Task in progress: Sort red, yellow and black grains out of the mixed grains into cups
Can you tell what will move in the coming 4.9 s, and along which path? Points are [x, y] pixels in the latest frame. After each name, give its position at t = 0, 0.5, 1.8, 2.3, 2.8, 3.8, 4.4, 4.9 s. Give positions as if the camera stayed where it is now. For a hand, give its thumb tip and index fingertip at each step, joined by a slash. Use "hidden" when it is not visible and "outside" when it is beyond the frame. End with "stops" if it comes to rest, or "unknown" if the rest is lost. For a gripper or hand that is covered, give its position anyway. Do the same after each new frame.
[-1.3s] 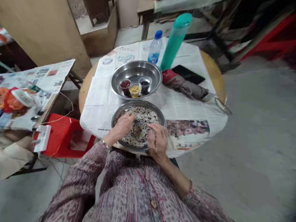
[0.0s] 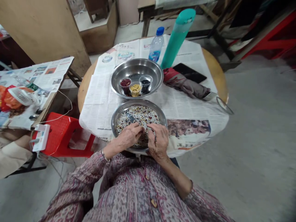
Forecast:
left hand: [140, 133]/[144, 133] [134, 129]/[140, 127] [132, 142]/[130, 135] [142, 132]/[146, 131] [141, 131]/[144, 125] [146, 134]/[149, 130] [137, 133]/[143, 129] [138, 129]/[144, 129]

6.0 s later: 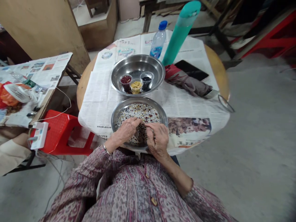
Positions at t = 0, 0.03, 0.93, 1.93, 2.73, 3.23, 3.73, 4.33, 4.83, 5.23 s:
left hand: [132, 126]/[142, 125] [131, 125]/[141, 124] [134, 128]/[137, 128] [141, 125]/[144, 119] [137, 114]/[139, 111] [131, 126]/[132, 127] [130, 138]/[127, 136] [130, 133]/[136, 120] [129, 129]/[129, 120] [131, 124]/[134, 121]

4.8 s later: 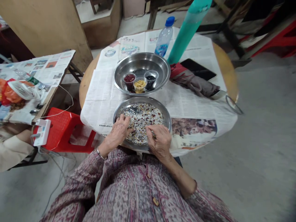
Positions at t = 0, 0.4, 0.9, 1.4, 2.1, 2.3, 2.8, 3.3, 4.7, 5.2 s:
left hand: [131, 128]/[131, 119] [134, 123]/[137, 120] [140, 122]/[148, 116] [131, 121]/[136, 122] [138, 117]/[144, 114] [136, 126]/[136, 120] [138, 139]/[140, 132] [142, 122]/[147, 122] [129, 115]/[131, 113] [154, 122]/[156, 110]

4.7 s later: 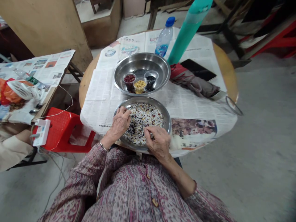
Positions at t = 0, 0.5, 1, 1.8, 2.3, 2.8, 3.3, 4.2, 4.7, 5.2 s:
left hand: [130, 116]/[132, 114] [154, 123]/[157, 111] [154, 129]/[154, 130] [125, 122]/[129, 124] [123, 125]/[127, 126] stops
right hand: [146, 130]/[144, 131] [147, 130]/[144, 131] [148, 131]/[145, 132] [147, 128]/[144, 122] [144, 136]/[143, 129] [137, 129]/[132, 129] [129, 133]/[126, 133] [141, 118]/[139, 116] [127, 128]/[126, 128] [143, 115]/[142, 115]

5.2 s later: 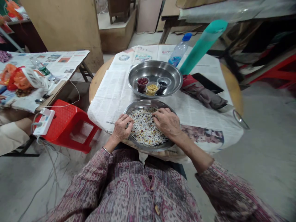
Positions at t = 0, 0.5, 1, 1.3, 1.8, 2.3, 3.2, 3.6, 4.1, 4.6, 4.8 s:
left hand: [132, 122]/[134, 125] [132, 121]/[134, 125] [132, 121]/[134, 125] [132, 121]/[134, 125] [132, 121]/[134, 125] [132, 121]/[134, 124] [131, 119]/[134, 118] stops
right hand: [153, 116]/[151, 116] [139, 129]/[136, 129] [142, 119]/[138, 117] [150, 115]/[146, 114] [146, 124]/[143, 123] [139, 138]/[136, 135] [134, 122]/[132, 122] [131, 129]/[129, 129] [143, 139]/[139, 141] [139, 139]/[136, 138] [144, 138]/[144, 141]

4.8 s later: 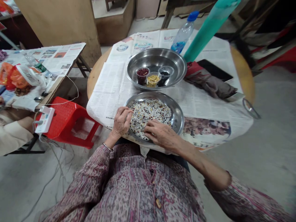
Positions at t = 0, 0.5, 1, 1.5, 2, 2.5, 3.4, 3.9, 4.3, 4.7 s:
right hand: [144, 133]/[145, 136] [148, 128]/[144, 127] [149, 129]/[149, 131] [147, 127]/[145, 126] [147, 128]/[145, 130] [150, 126]/[148, 126] [154, 124]/[153, 125] [165, 122]/[158, 119] [154, 124]/[150, 124] [148, 124]/[145, 126]

